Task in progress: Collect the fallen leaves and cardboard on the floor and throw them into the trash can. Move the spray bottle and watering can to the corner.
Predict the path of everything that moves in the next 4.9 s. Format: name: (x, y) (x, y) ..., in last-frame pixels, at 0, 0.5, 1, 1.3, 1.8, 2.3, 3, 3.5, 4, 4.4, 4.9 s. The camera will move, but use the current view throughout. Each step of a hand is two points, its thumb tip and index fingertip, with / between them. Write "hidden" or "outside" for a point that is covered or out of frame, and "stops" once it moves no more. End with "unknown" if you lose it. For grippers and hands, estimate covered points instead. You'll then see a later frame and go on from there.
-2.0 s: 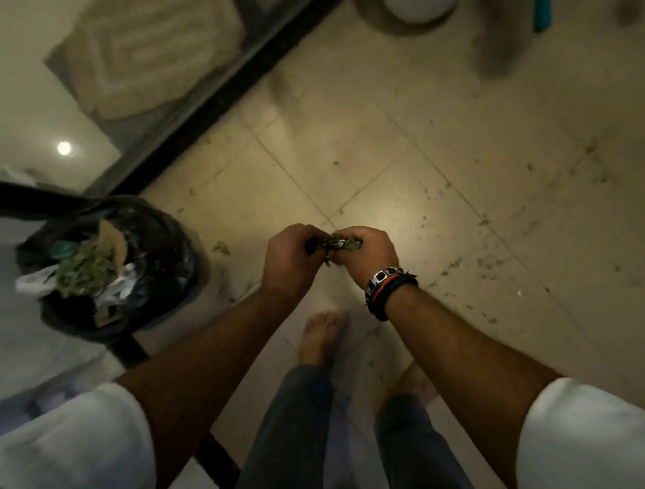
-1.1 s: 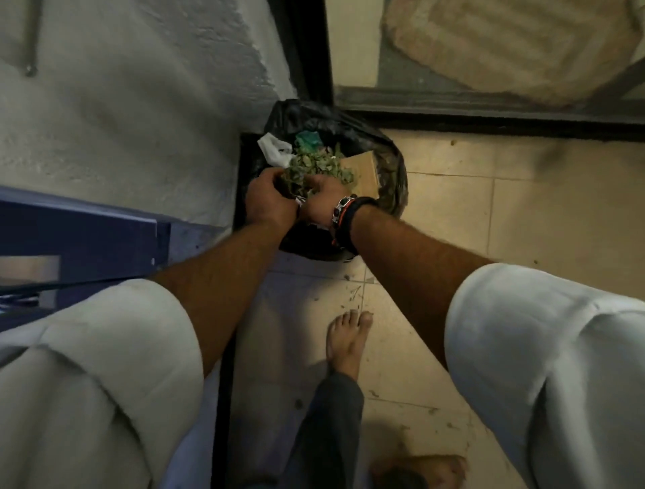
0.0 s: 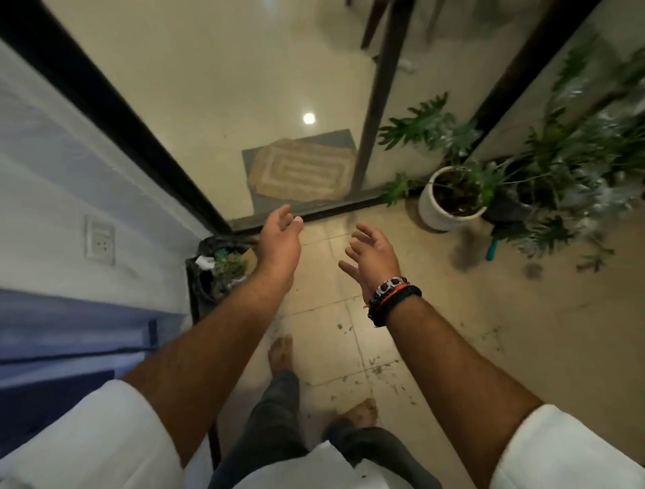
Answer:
left hand: (298, 217)/(290, 204) (555, 231)/(543, 207) outside outside outside outside outside outside outside outside outside
right hand: (356, 243)/(357, 224) (608, 300)/(620, 281) outside outside outside outside outside outside outside outside outside

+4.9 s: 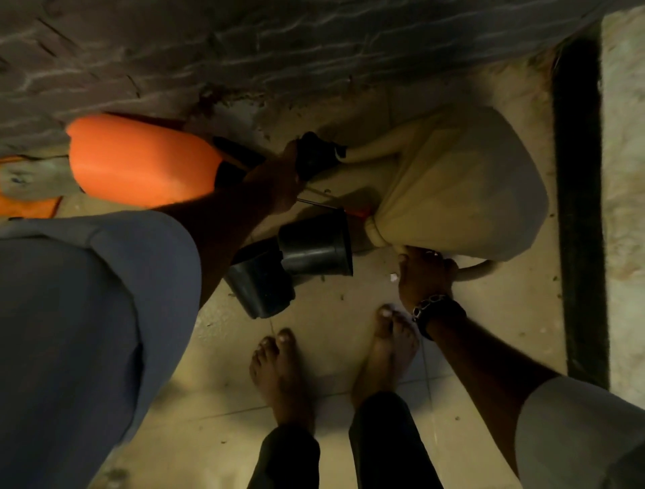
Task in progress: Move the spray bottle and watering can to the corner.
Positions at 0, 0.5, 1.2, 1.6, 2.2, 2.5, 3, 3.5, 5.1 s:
orange pump spray bottle: (156, 164) (151, 164) (98, 163) (36, 209) hidden hidden hidden hidden outside
tan watering can: (459, 187) (475, 176) (586, 275) hidden hidden hidden hidden hidden outside
left hand: (299, 354)/(285, 340) (302, 364)/(282, 339) (309, 381)/(288, 345) unknown
right hand: (405, 269)/(408, 263) (413, 254)/(418, 244) (507, 399)/(472, 365) unknown

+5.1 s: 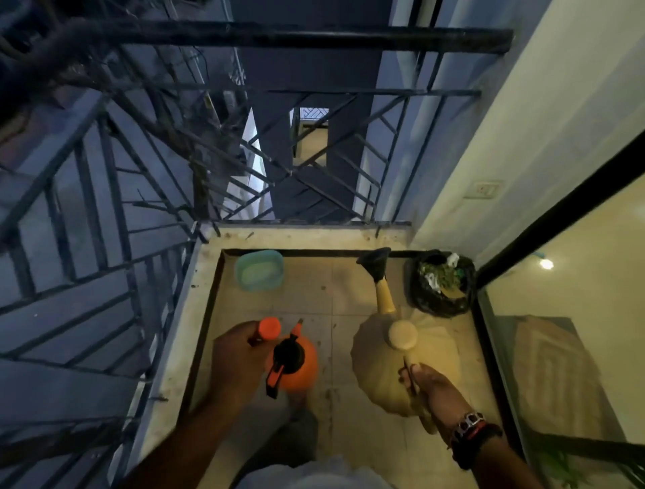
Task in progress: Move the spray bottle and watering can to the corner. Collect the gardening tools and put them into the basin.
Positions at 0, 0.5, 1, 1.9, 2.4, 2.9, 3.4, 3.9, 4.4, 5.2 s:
orange pump spray bottle: (292, 363) (300, 299) (310, 278) (314, 272) (314, 271) (314, 271) (314, 271) (314, 271) hidden hidden
tan watering can: (404, 359) (384, 312) (364, 297) (351, 282) (351, 282) (351, 282) (351, 282) hidden hidden hidden
left hand: (278, 335)/(280, 337) (313, 242)/(305, 250) (312, 243)/(308, 244) (320, 235)/(318, 232) (311, 203)/(308, 198) (266, 154)/(260, 148) (171, 182)/(154, 177) (89, 370)/(57, 375) outside unknown
right hand: (414, 364)/(402, 380) (384, 286)/(382, 300) (349, 322)/(346, 331) (360, 272)/(362, 275) (363, 210)/(363, 219) (337, 154)/(332, 152) (241, 142)/(226, 148) (135, 251)/(104, 268) outside unknown

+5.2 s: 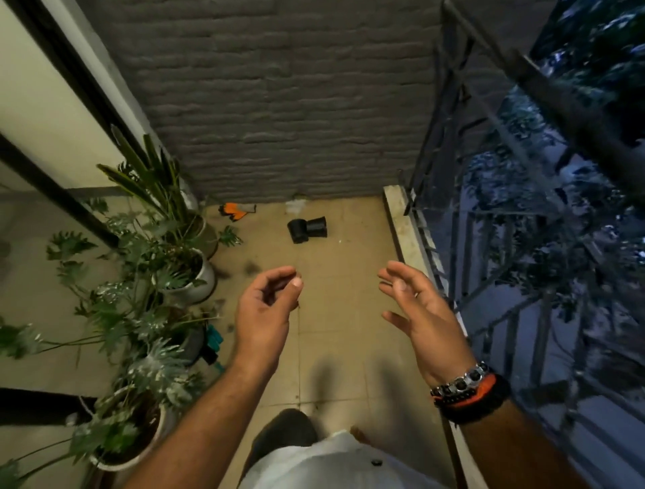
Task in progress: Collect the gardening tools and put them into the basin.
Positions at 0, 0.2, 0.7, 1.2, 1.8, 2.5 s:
left hand: (297, 281)/(294, 267) (303, 239)/(299, 229) (284, 144)/(282, 139) (251, 126)/(249, 125) (246, 165)/(245, 165) (243, 212)/(241, 214)
right hand: (394, 281)/(388, 259) (386, 233)/(379, 217) (340, 133)/(336, 130) (295, 110)/(291, 107) (256, 140)/(260, 144) (260, 204)/(260, 204)

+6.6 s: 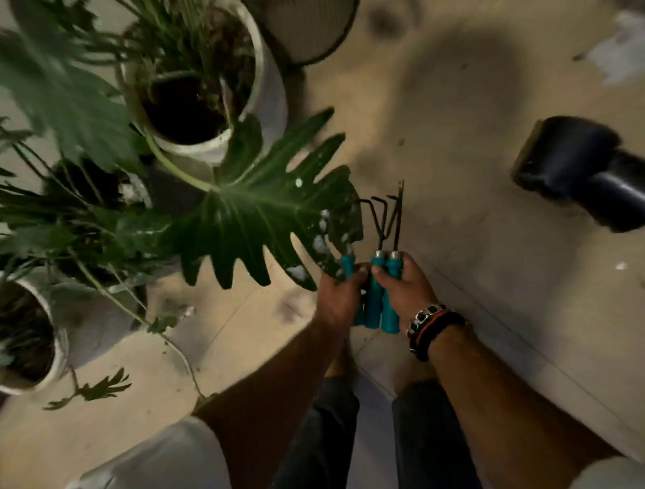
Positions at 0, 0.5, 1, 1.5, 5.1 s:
teal-handled gardening tools: (373, 270) outside hidden hidden outside
right hand: (368, 265)/(375, 255) outside unknown

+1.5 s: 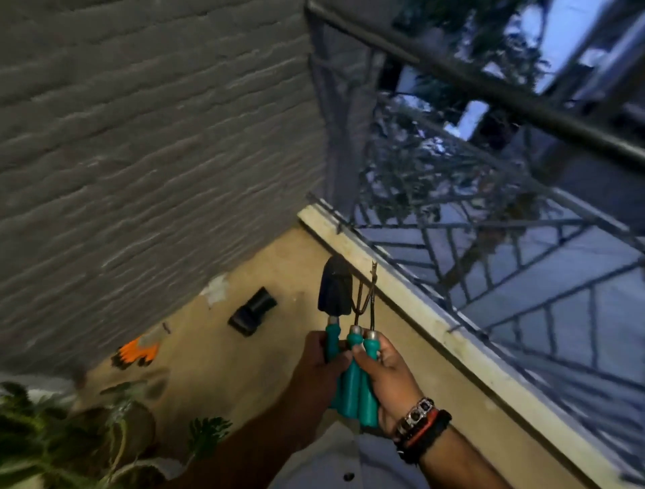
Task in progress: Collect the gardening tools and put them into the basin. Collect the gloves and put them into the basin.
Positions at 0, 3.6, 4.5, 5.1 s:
teal-handled gardening tools: (351, 341) outside outside hidden
left hand: (366, 357)/(343, 337) outside outside unknown
right hand: (353, 348)/(349, 338) outside outside unknown

